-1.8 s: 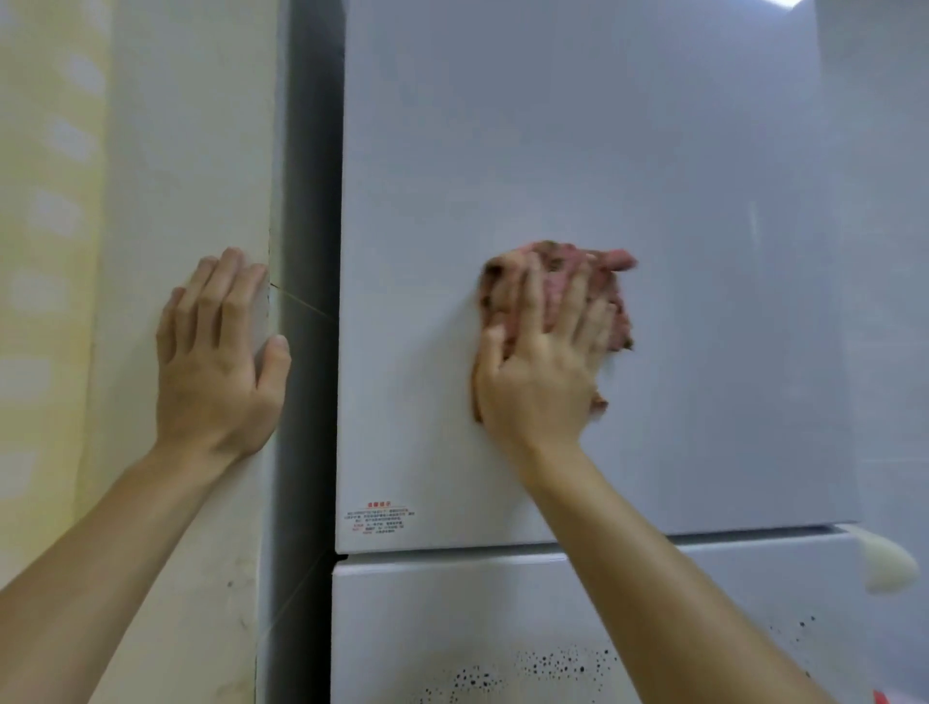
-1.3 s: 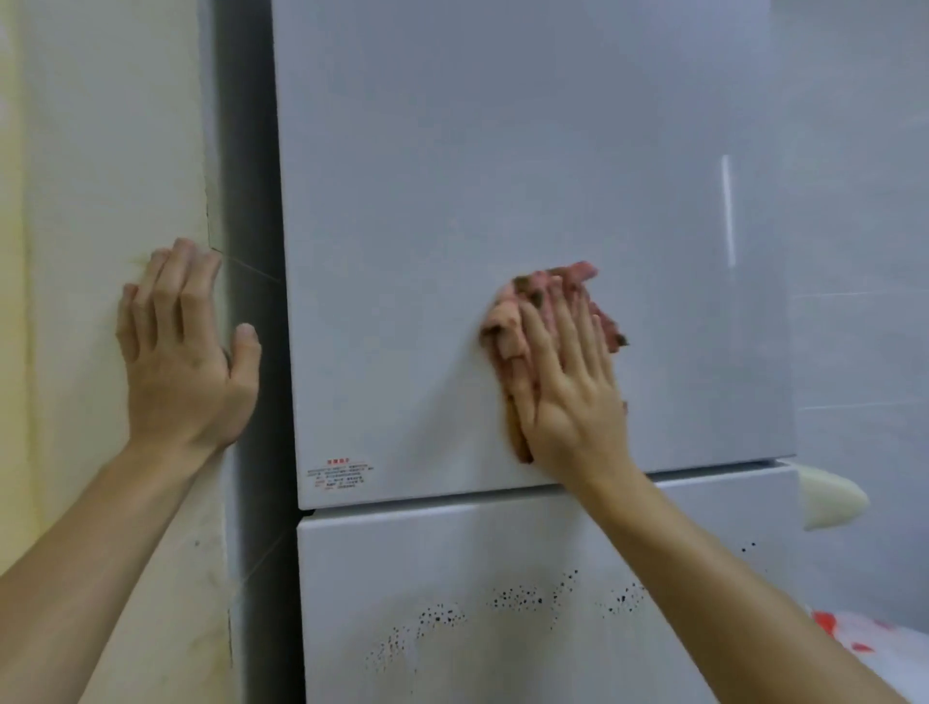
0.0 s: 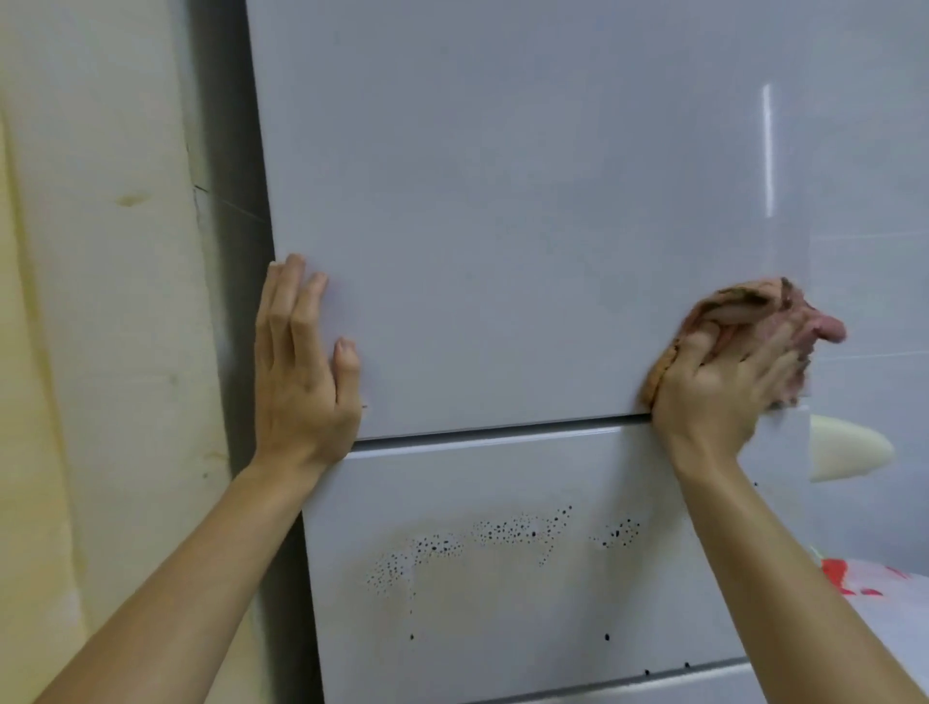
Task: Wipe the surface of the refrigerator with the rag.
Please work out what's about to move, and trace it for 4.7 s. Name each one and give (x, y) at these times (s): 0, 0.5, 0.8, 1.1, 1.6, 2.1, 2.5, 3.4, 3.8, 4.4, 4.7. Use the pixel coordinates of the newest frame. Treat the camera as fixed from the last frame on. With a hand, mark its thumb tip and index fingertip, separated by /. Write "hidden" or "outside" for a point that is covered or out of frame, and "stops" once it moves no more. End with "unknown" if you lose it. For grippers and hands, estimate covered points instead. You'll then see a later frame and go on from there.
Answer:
pink leaf-patterned rag: (743, 337) (402, 358) (498, 348) (751, 336) (493, 333) (767, 315) (769, 216) (441, 223) (445, 236) (330, 330) (330, 146)
left hand: (336, 336)/(312, 272) (326, 342)/(315, 283) (361, 332)/(336, 274) (365, 333)/(338, 276) (361, 329)/(342, 276) (390, 333)/(363, 274) (393, 332)/(368, 268) (302, 357)/(282, 293) (203, 338)/(162, 267) (194, 297)/(173, 248) (190, 289)/(172, 230)
right hand: (711, 324)/(792, 303) (354, 389)/(371, 318) (458, 415)/(467, 317) (703, 368)/(746, 285) (440, 369)/(453, 299) (726, 309)/(780, 263) (747, 192)/(803, 166) (379, 246)/(403, 172) (413, 246)/(418, 187) (302, 365)/(277, 293) (285, 168)/(290, 89)

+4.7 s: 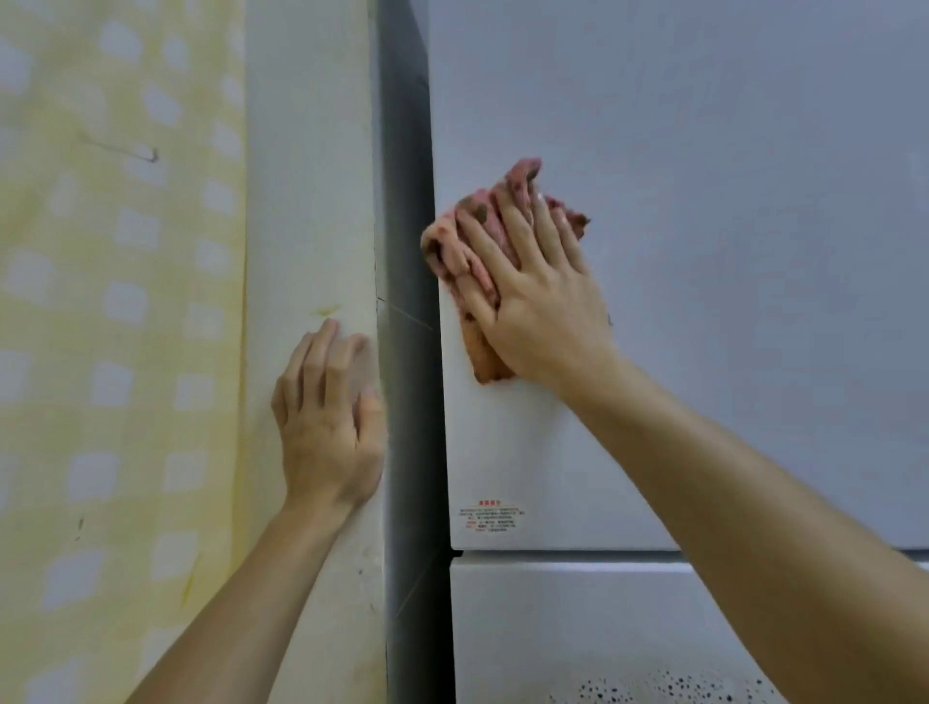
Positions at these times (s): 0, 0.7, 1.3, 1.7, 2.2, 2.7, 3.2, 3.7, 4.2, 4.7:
pink leaf-patterned rag: (501, 258) (476, 474) (517, 590) (590, 664) outside (503, 689) (549, 628) outside outside (662, 651)
left hand: (364, 386)/(354, 333) (383, 419)/(358, 361) (437, 565)/(453, 504) (345, 637)/(322, 566) (377, 674)/(352, 598) (390, 669)/(350, 602) (387, 673)/(357, 602) (385, 676)/(359, 602) outside/(531, 649) (546, 700)/(530, 643)
right hand: (462, 281)/(469, 213) (451, 490)/(446, 430) (485, 610)/(496, 532) (542, 678)/(557, 592) outside outside/(479, 631) (509, 635)/(540, 566) outside outside (619, 662)/(658, 590)

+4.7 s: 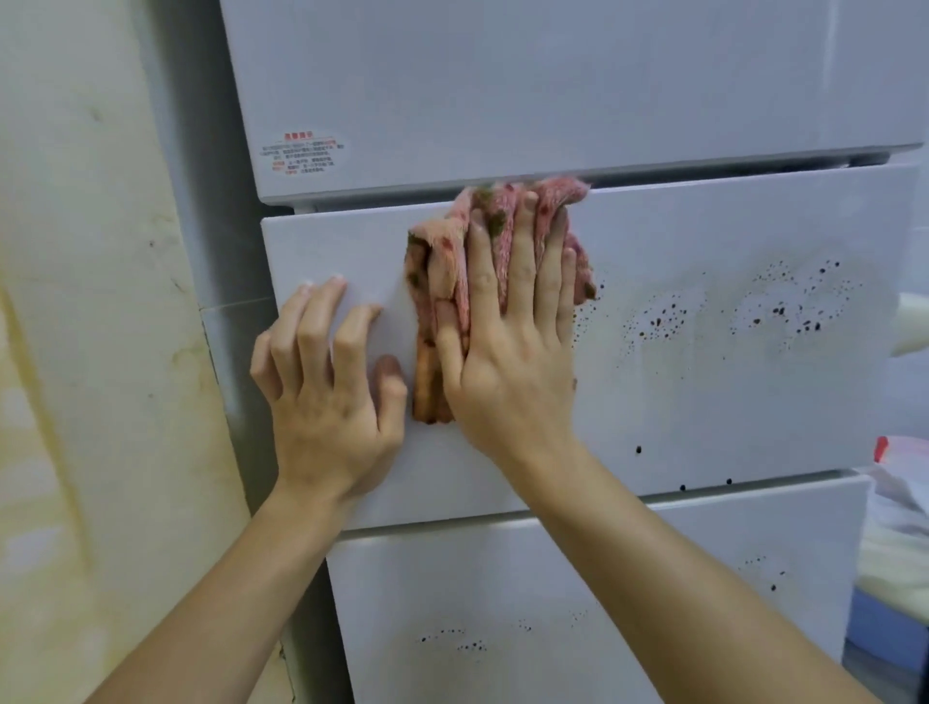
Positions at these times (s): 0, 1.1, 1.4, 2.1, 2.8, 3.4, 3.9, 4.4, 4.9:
pink leaf-patterned rag: (493, 283) (520, 408) (526, 382) (572, 404) (651, 411) (672, 413) (726, 312) (797, 245) (794, 390)
left hand: (383, 353)/(362, 299) (388, 340)/(374, 282) (400, 349)/(376, 282) (446, 343)/(427, 271) (461, 338)/(437, 272) (471, 344)/(450, 272) (476, 346)/(456, 272) (477, 346)/(460, 269) (545, 354)/(537, 278)
right hand: (450, 299)/(493, 226) (484, 418)/(501, 349) (504, 396)/(509, 323) (538, 416)/(558, 342) (595, 429)/(647, 347) (627, 427)/(663, 354) (683, 322)/(739, 254) (767, 244)/(811, 173) (753, 405)/(794, 332)

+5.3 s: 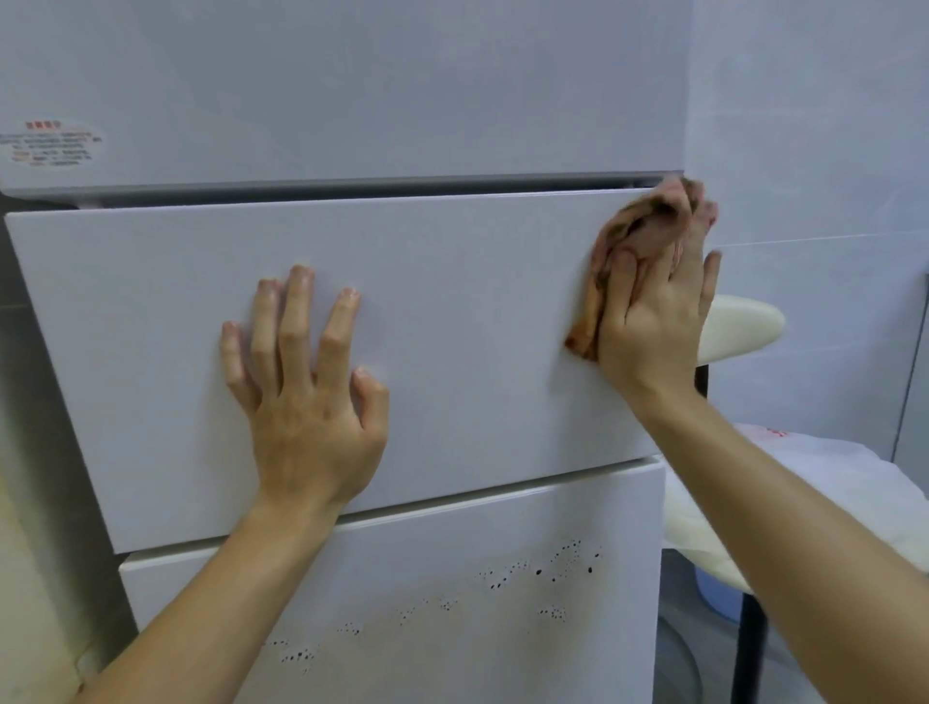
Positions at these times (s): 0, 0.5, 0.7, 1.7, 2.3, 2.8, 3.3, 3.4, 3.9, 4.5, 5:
pink leaf-patterned rag: (646, 261) (632, 322) (629, 264) (403, 372) (390, 346) (413, 480) (338, 535) (358, 453) (352, 441) (377, 402) (404, 295)
left hand: (349, 363)/(336, 286) (347, 362)/(333, 287) (348, 365)/(334, 290) (254, 368)/(222, 294) (265, 379)/(265, 311) (353, 437)/(381, 437) (278, 337)/(358, 378) (313, 361)/(367, 350) (291, 361)/(269, 357) (295, 330)/(292, 342) (305, 235)/(299, 215)
right hand: (634, 251)/(682, 200) (619, 313)/(669, 280) (610, 264)/(650, 213) (386, 388)/(377, 323) (361, 353)/(369, 280) (382, 225)/(443, 355) (449, 346)/(453, 507) (442, 361)/(392, 501) (402, 368)/(419, 303) (439, 315)/(442, 318) (357, 309)/(357, 239)

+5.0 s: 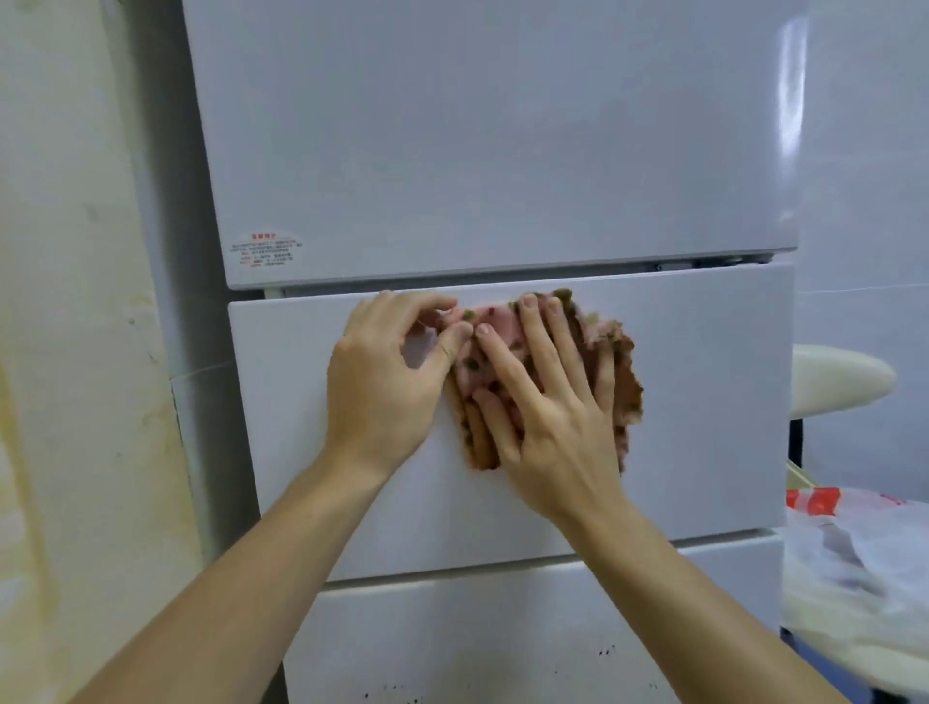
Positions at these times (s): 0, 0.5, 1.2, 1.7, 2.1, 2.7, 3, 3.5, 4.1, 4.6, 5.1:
pink leaf-patterned rag: (537, 375) (497, 188) (657, 162) (587, 199) (650, 177) (381, 264) (565, 329) (300, 390) (339, 339) (329, 552) (335, 493)
left hand: (457, 325)/(452, 307) (327, 287)/(318, 236) (355, 266)/(342, 208) (318, 263)/(299, 209) (313, 268)/(235, 210) (301, 341)/(219, 248) (271, 333)/(214, 251) (169, 365)/(136, 294) (179, 384)/(127, 315) (172, 382)/(127, 311) (195, 396)/(164, 325)
right hand: (491, 384)/(494, 323) (436, 165)/(477, 101) (598, 127)/(655, 66) (545, 202)/(577, 133) (614, 137)/(675, 86) (351, 265)/(347, 195) (528, 318)/(559, 256) (238, 410)/(237, 339) (287, 345)/(308, 285) (308, 578)/(277, 521) (297, 508)/(285, 446)

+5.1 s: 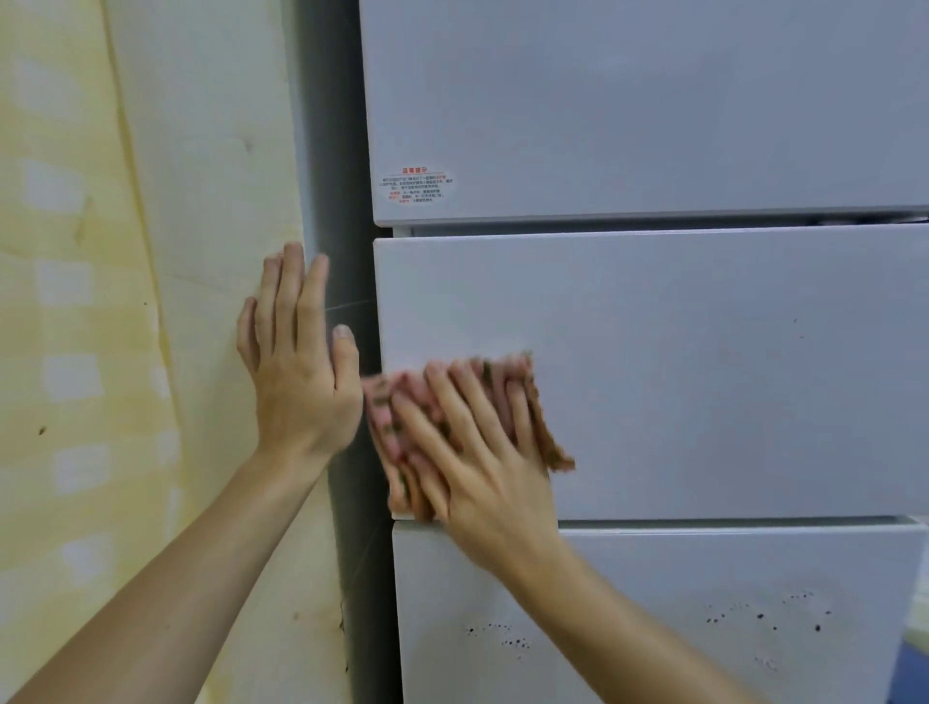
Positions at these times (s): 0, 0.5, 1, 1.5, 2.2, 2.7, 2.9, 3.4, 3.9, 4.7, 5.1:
pink leaf-patterned rag: (462, 431) (581, 289) (600, 486) (618, 339) (713, 321) (701, 487) (739, 406) (758, 471) (767, 287) (853, 291) (878, 478)
left hand: (333, 327)/(309, 254) (441, 364)/(424, 297) (457, 370)/(441, 302) (464, 375)/(446, 305) (554, 375)/(564, 298) (579, 368)/(584, 296) (612, 383)/(627, 301) (621, 374)/(635, 296) (617, 375)/(634, 298) (676, 382)/(666, 306) (725, 357)/(714, 292)
right hand: (423, 443)/(418, 381) (536, 287)/(557, 222) (560, 493)/(549, 442) (573, 339)/(588, 278) (686, 315)/(724, 256) (663, 484)/(664, 428) (703, 407)/(711, 348) (715, 462)/(725, 403) (739, 279)/(760, 217) (824, 286)/(832, 237) (824, 473)/(858, 414)

